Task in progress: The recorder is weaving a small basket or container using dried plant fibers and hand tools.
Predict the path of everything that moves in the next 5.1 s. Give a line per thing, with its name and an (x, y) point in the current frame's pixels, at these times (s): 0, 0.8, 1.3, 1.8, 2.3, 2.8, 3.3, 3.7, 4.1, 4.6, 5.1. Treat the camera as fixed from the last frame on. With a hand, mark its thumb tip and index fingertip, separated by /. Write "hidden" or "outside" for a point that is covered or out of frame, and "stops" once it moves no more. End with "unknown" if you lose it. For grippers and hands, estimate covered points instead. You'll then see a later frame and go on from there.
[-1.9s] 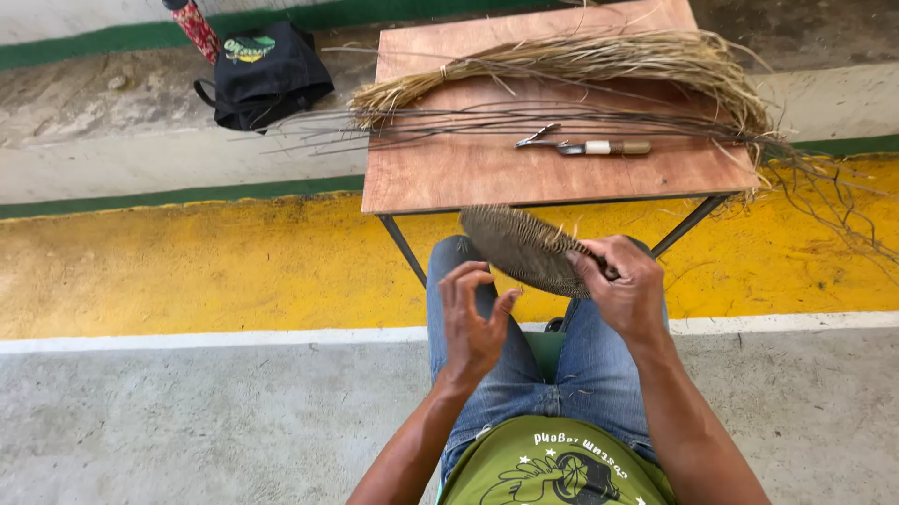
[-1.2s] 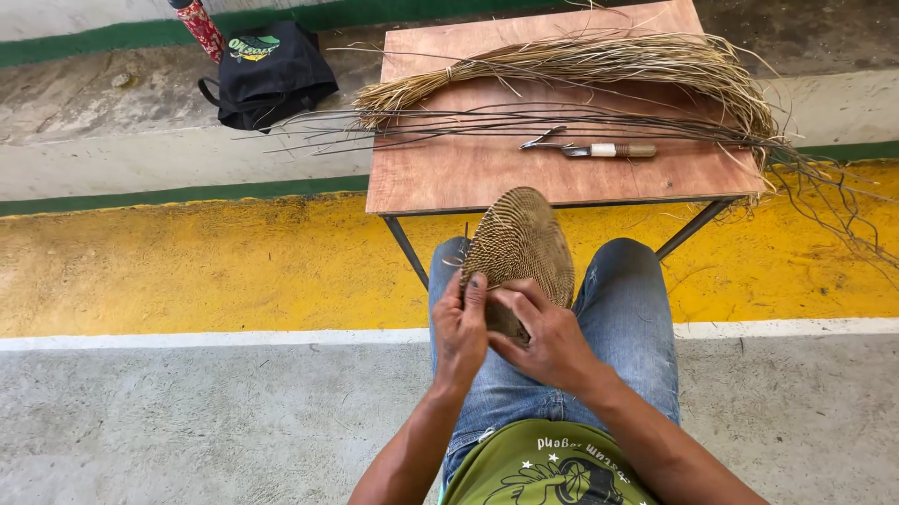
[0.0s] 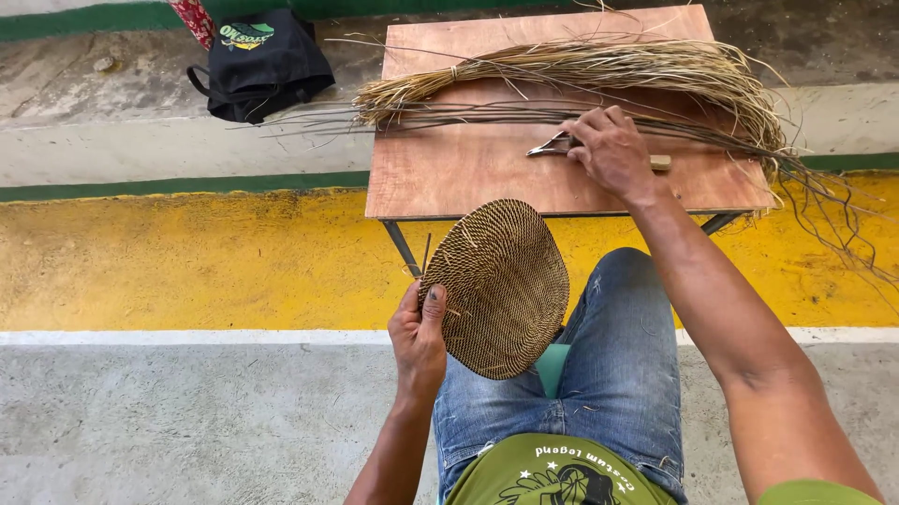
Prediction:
oval woven basket base: (497, 288) (578, 258) (626, 307) (633, 309) (633, 311) (619, 305) (629, 307) stops
wooden-handled knife with white tape: (629, 163) (688, 191) (741, 374) (708, 375) (726, 372) (878, 348) (713, 376) (713, 374) (725, 373) (735, 374) (745, 378)
left hand: (438, 290)/(452, 288) (548, 282)/(548, 259) (638, 353)/(652, 332) (644, 361)/(661, 333) (648, 365)/(663, 339) (621, 353)/(638, 330) (646, 360)/(658, 334) (646, 359)/(660, 334) (648, 360)/(660, 336) (647, 363)/(663, 337) (645, 365)/(667, 340)
right hand: (565, 163)/(561, 131) (680, 199)/(685, 181) (711, 378)/(711, 347) (668, 376)/(698, 340) (687, 376)/(699, 336) (845, 355)/(851, 325) (676, 377)/(708, 339) (674, 379)/(708, 341) (685, 377)/(709, 337) (695, 380)/(709, 339) (706, 386)/(712, 343)

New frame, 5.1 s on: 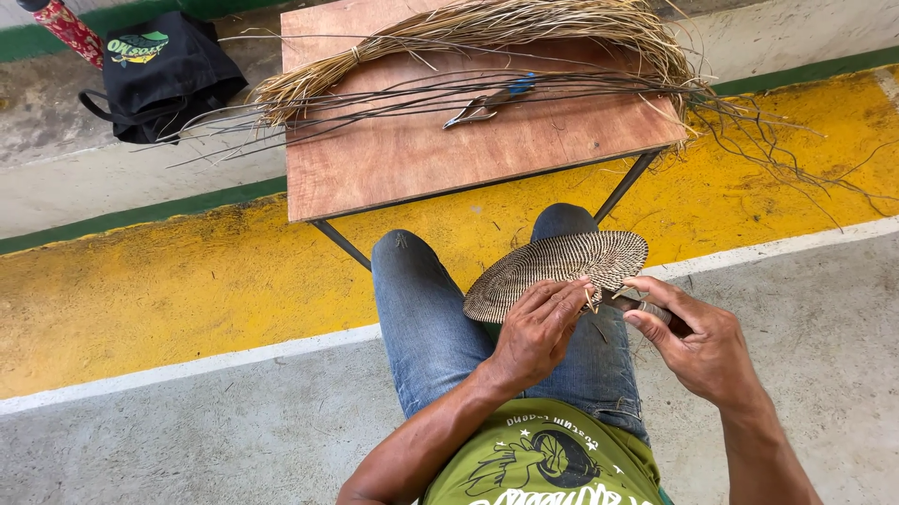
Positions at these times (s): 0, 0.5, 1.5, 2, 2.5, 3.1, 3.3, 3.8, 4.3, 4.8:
oval woven basket base: (556, 268) (552, 264) (552, 264) (549, 264) (548, 264) (550, 251) (533, 243) (468, 295) (485, 319) (485, 320)
wooden-handled knife with white tape: (652, 313) (690, 301) (646, 307) (630, 308) (635, 306) (806, 261) (754, 259) (689, 262) (643, 152) (597, 96)
left hand: (575, 317)/(589, 289) (566, 307)/(575, 282) (570, 314)/(580, 288) (559, 311)/(573, 283) (562, 313)/(574, 287) (532, 289)/(538, 264) (494, 283)/(499, 260) (367, 281)/(378, 271) (400, 302)/(396, 323) (373, 298)/(368, 323)
right hand: (632, 326)/(632, 284) (674, 306)/(696, 264) (634, 309)/(628, 281) (607, 314)/(617, 273) (617, 320)/(615, 281) (786, 273)/(793, 246) (746, 267)/(765, 236) (656, 252)/(661, 248) (618, 146)/(624, 142) (589, 94)/(586, 80)

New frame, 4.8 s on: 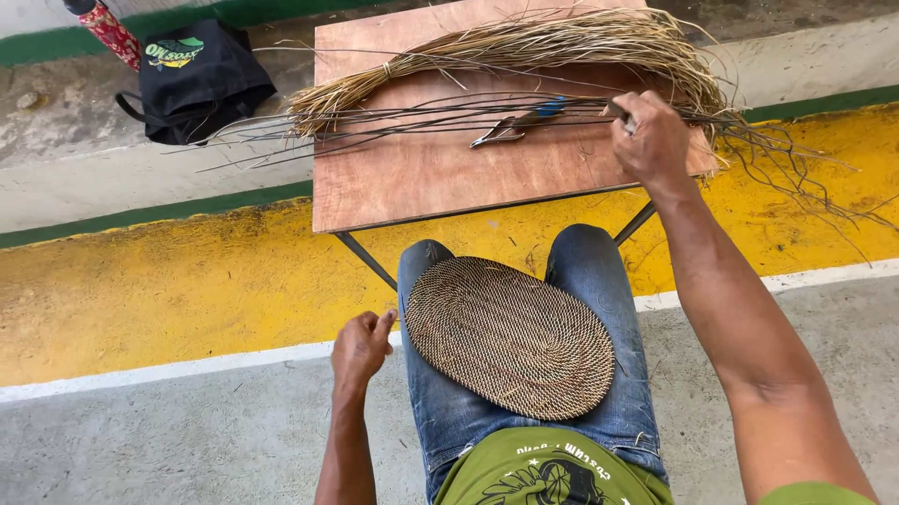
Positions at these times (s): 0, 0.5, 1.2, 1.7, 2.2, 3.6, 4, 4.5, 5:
wooden-handled knife with white tape: (625, 119) (626, 116) (588, 135) (614, 153) (721, 132) (704, 202) (671, 248) (628, 263) (628, 264)
single long dark fiber strand: hidden hidden hidden (521, 140) (553, 153) (555, 182) (532, 215) (525, 266) (529, 292)
left hand: (393, 311)/(386, 336) (403, 280)/(403, 295) (455, 146)/(453, 117) (446, 134)/(446, 126) (444, 152)/(443, 146) (461, 193)/(458, 180) (456, 241)/(454, 232) (459, 296)/(462, 291) (463, 328)/(467, 327)
right hand: (618, 117)/(615, 103) (611, 112)/(613, 101) (586, 136)/(574, 117) (597, 130)/(603, 115) (694, 124)/(691, 119) (674, 180)/(676, 175) (655, 212)/(645, 205) (612, 233)/(600, 218) (615, 234)/(606, 227)

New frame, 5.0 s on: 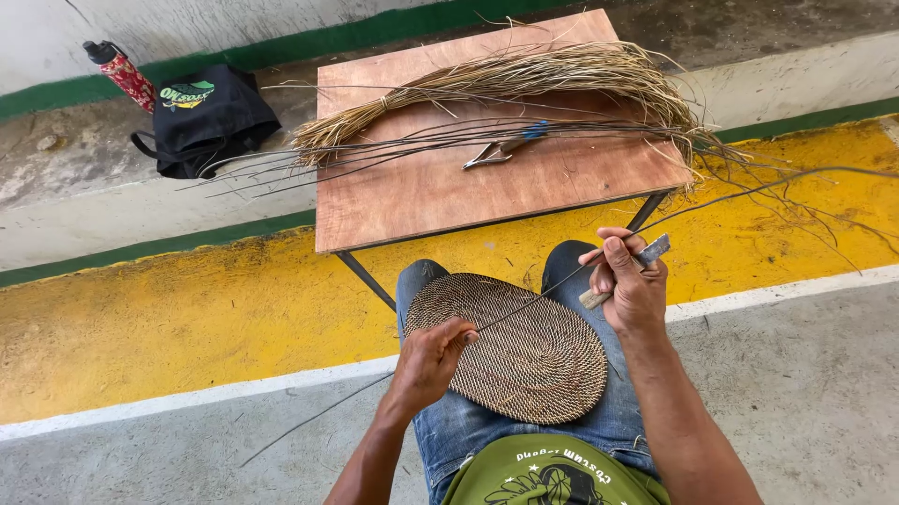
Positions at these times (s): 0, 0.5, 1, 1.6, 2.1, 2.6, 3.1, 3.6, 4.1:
wooden-handled knife with white tape: (627, 271) (771, 275) (654, 288) (861, 286) (655, 307) (671, 288) (773, 268) (641, 292) (598, 301)
single long dark fiber strand: (534, 300) (563, 267) (537, 276) (568, 306) (516, 319) (510, 308) (470, 318) (487, 342) (540, 314)
left hand: (471, 336)/(475, 337) (342, 356)/(351, 359) (459, 335)/(456, 315) (262, 386)/(267, 385) (180, 367)/(190, 366) (373, 349)/(384, 342) (227, 394)/(232, 390) (194, 404)/(184, 395) (518, 347)/(525, 343)
right hand: (613, 243)/(604, 237) (790, 234)/(770, 238) (641, 256)/(632, 254) outside (647, 274)/(637, 274) (665, 250)/(661, 250) (766, 226)/(756, 230) (620, 264)/(607, 267) (572, 282)/(556, 280)

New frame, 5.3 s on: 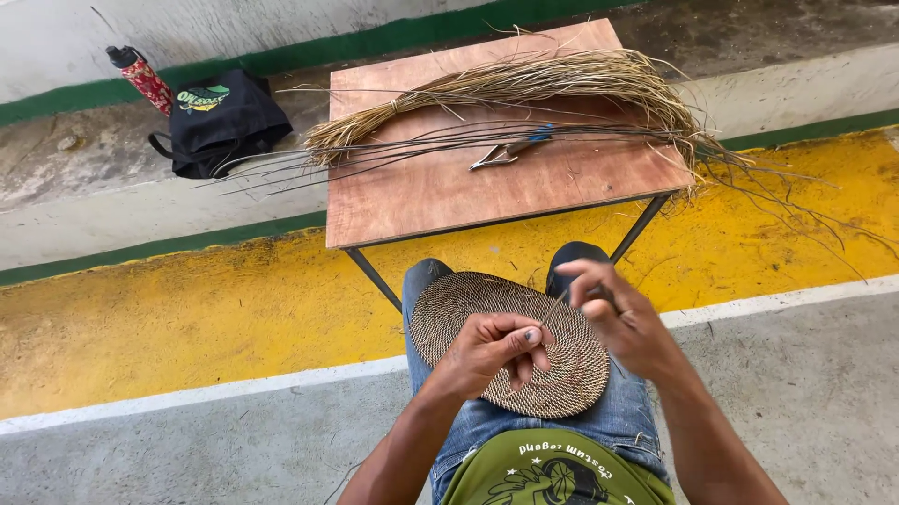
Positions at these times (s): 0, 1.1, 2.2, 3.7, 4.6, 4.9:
wooden-handled knife with white tape: (597, 296) (569, 311) (570, 306) (579, 286) (545, 176) (556, 166)
single long dark fiber strand: (541, 341) (537, 321) (534, 326) (490, 344) (453, 318) (406, 378)
left hand: (535, 332)/(550, 342) (530, 326)/(538, 333) (521, 334)/(528, 336) (489, 347)/(497, 352) (452, 329)/(459, 338) (479, 309)/(480, 308)
right hand: (587, 300)/(576, 297) (558, 317)/(558, 296) (560, 312)/(560, 295) (574, 295)/(568, 283) (543, 169)/(542, 156) (508, 291)/(494, 275)

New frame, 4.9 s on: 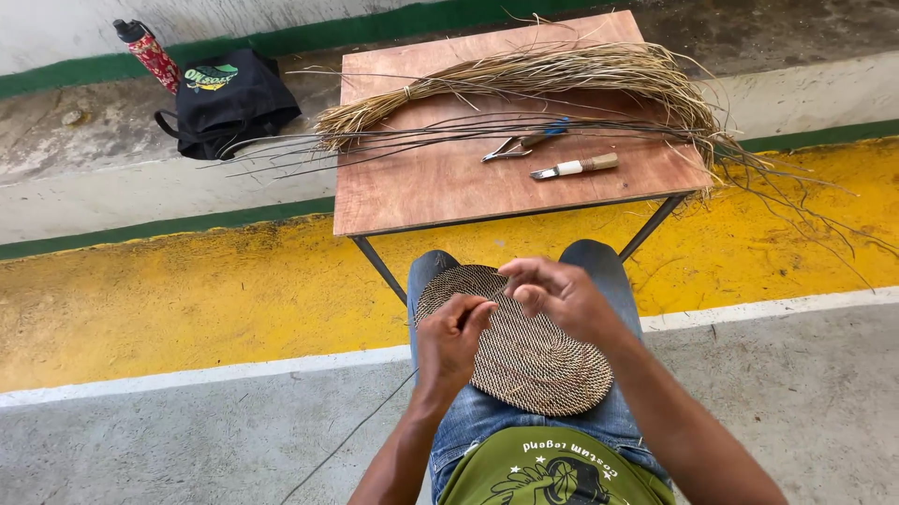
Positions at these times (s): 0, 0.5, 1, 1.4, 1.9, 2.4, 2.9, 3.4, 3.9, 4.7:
oval woven basket base: (514, 341) (514, 341) (514, 341) (514, 341) (515, 340) (504, 313) (492, 294) (522, 287) stops
single long dark fiber strand: (412, 376) (513, 311) (513, 317) (383, 427) (373, 336) (405, 302) (387, 432) (468, 241) (380, 344) (378, 282)
left hand: (488, 309)/(489, 308) (510, 324)/(512, 322) (508, 329)/(505, 324) (459, 321)/(464, 299) (391, 317)/(391, 330) (423, 312)/(418, 312) (486, 283)/(478, 277) (477, 271)/(475, 260) (508, 242)/(504, 212) (517, 257)/(513, 248)
right hand: (519, 292)/(505, 275) (562, 272)/(541, 267) (545, 292)/(526, 286) (557, 281)/(547, 274) (536, 282)/(544, 270) (541, 267)/(540, 254) (489, 361)/(496, 270) (555, 262)/(571, 204) (555, 270)/(562, 220) (553, 275)/(559, 229)

